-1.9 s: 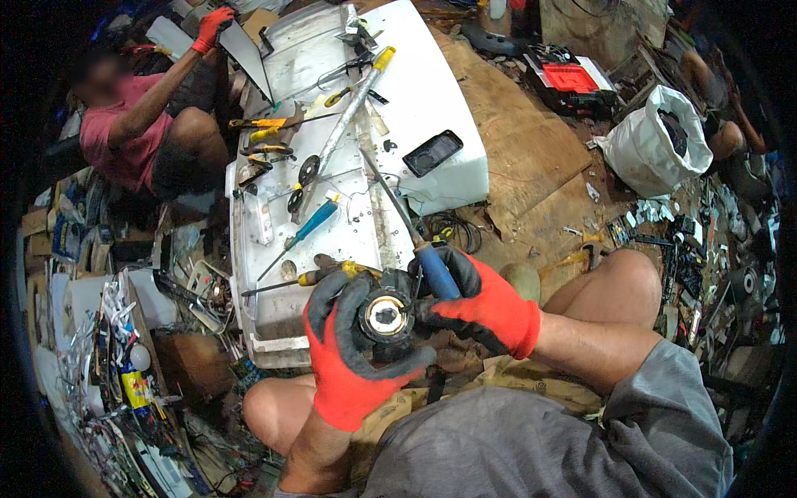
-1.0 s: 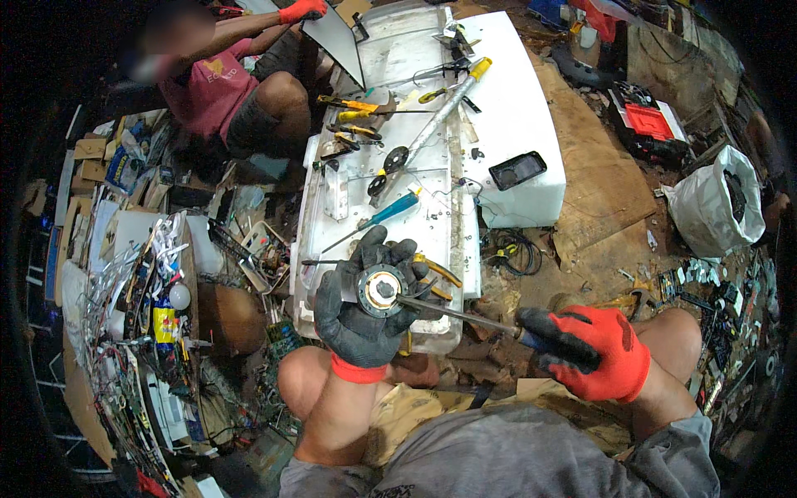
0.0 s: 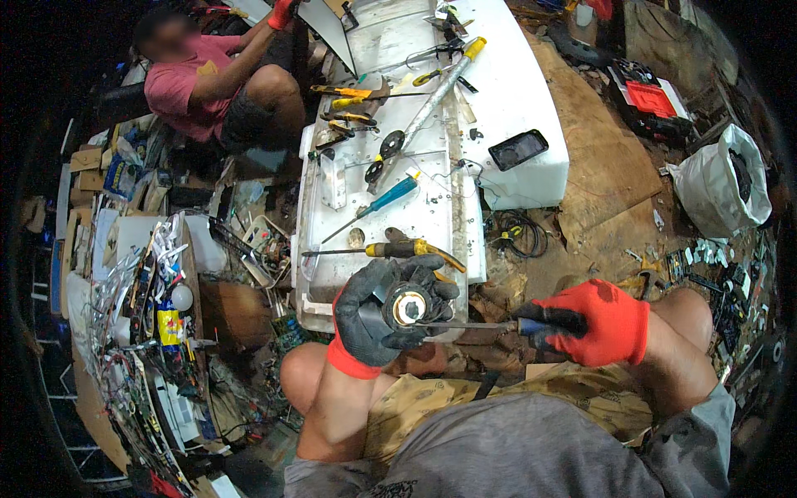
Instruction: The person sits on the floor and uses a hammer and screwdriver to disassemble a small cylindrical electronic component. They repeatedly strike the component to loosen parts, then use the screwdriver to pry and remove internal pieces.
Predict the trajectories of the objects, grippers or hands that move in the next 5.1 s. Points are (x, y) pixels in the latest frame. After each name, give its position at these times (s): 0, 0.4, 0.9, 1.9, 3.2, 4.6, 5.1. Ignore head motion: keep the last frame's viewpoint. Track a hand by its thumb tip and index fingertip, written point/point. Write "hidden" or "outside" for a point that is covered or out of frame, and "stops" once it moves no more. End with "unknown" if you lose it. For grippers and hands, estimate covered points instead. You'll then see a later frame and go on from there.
small black cooling fan with motor hub: (410, 308) (385, 294) (385, 294) (383, 284) (397, 295) (389, 292) (360, 282)
large blue-handled flat screwdriver: (501, 326) (494, 322) (491, 333) (473, 336) (480, 342) (472, 337) (478, 312)
left hand: (367, 259)/(433, 257) (336, 256)/(400, 239) (329, 258)/(400, 236) (338, 267)/(382, 238) (354, 278)/(395, 253) (345, 270)/(383, 247) (313, 262)/(363, 232)
right hand: (549, 347)/(532, 316) (555, 351)/(537, 309) (551, 375)/(534, 329) (517, 381)/(506, 340) (528, 385)/(512, 343) (511, 378)/(499, 337) (534, 356)/(516, 306)

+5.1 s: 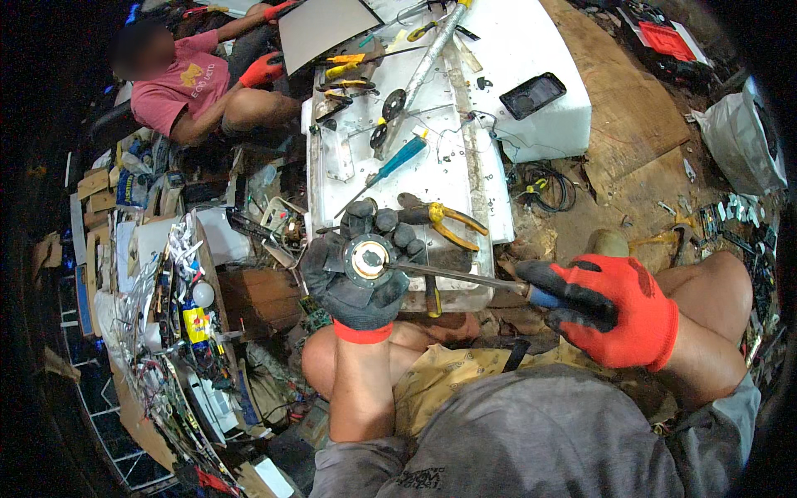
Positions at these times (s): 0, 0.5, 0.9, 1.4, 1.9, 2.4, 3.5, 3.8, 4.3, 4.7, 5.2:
small black cooling fan with motor hub: (369, 260) (374, 269) (371, 273) (401, 272) (393, 255) (386, 251) (446, 303) (476, 274) (388, 254) (376, 269) (387, 267)
large blue-handled flat screwdriver: (501, 285) (504, 299) (506, 289) (512, 294) (503, 293) (489, 296) (479, 225) (535, 268) (501, 276) (492, 310) (505, 303)
left hand: (316, 245)/(365, 206) (315, 249)/(369, 205) (309, 249)/(374, 200) (322, 234)/(409, 197) (341, 246)/(395, 198) (337, 239)/(386, 207) (399, 262)/(441, 214) (475, 286)/(424, 200) (331, 254)/(379, 203) (313, 262)/(364, 195) (324, 242)/(392, 202)
right hand: (564, 333)/(543, 277) (566, 340)/(547, 295) (570, 337)/(551, 293) (576, 339)/(553, 296) (558, 343)/(542, 291) (529, 345)/(517, 294) (489, 318)/(489, 256) (514, 284)/(508, 255) (544, 332)/(523, 260) (555, 366)/(530, 313) (570, 355)/(544, 310)

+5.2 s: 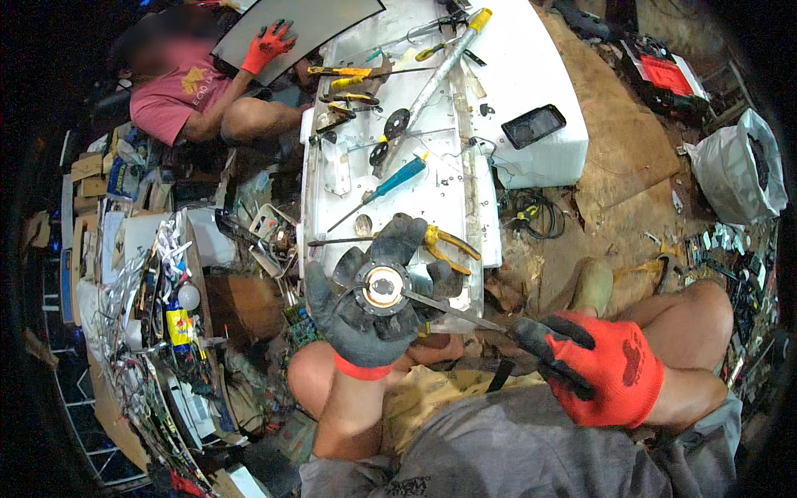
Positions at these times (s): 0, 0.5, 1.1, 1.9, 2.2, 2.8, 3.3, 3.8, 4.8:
small black cooling fan with motor hub: (382, 288) (384, 292) (366, 290) (466, 314) (470, 334) (477, 326) (472, 303) (485, 310) (477, 316)
large blue-handled flat screwdriver: (498, 329) (486, 333) (473, 330) (484, 297) (471, 323) (478, 305) (504, 246) (506, 255) (511, 251)
left hand: (322, 258)/(391, 224) (355, 260)/(406, 239) (318, 280)/(382, 236) (471, 336)/(478, 287) (499, 360)/(500, 312) (432, 285)/(504, 307) (490, 326)/(481, 288) (458, 307)/(482, 271) (454, 331)/(461, 270)
right hand: (558, 379)/(536, 337) (536, 378)/(521, 349) (516, 363)/(496, 338) (496, 343)/(481, 283) (505, 354)/(485, 309) (497, 340)/(498, 316) (504, 306)/(506, 296) (506, 318)/(507, 302) (507, 313)/(494, 301)

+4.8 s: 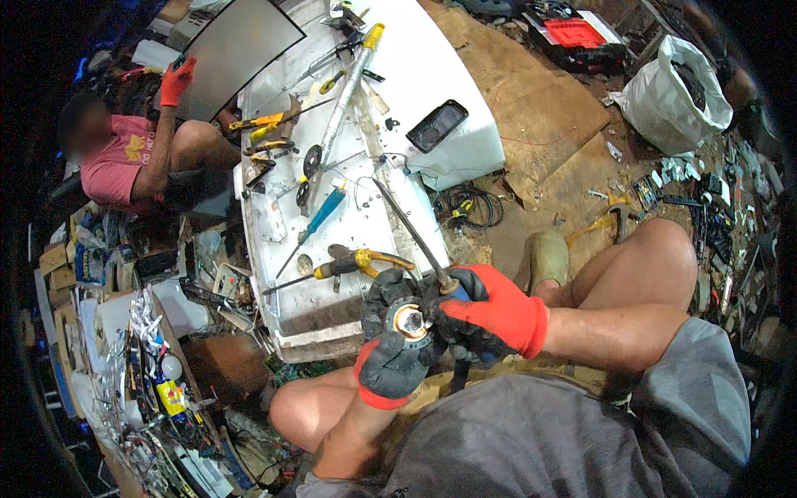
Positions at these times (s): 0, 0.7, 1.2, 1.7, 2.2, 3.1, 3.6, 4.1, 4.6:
small black cooling fan with motor hub: (411, 321) (404, 313) (407, 314) (402, 311) (369, 300) (340, 309) (364, 308) (343, 304) (356, 303)
large blue-handled flat screwdriver: (426, 251) (403, 279) (399, 290) (398, 279) (386, 246) (433, 319) (444, 318) (427, 315) (425, 314)
left hand: (392, 340)/(389, 282) (371, 313)/(383, 259) (377, 307)/(399, 266) (391, 311)/(384, 264) (323, 288)/(358, 256) (291, 298)/(338, 253) (327, 286)/(368, 261) (304, 284)/(346, 258) (325, 287)/(354, 263)
right hand: (436, 311)/(424, 303) (432, 329)/(415, 291) (429, 330)/(414, 299) (424, 326)/(419, 306) (414, 292)/(411, 263) (485, 359)/(446, 311) (483, 352)/(448, 317) (467, 345)/(441, 317) (465, 343)/(438, 314)

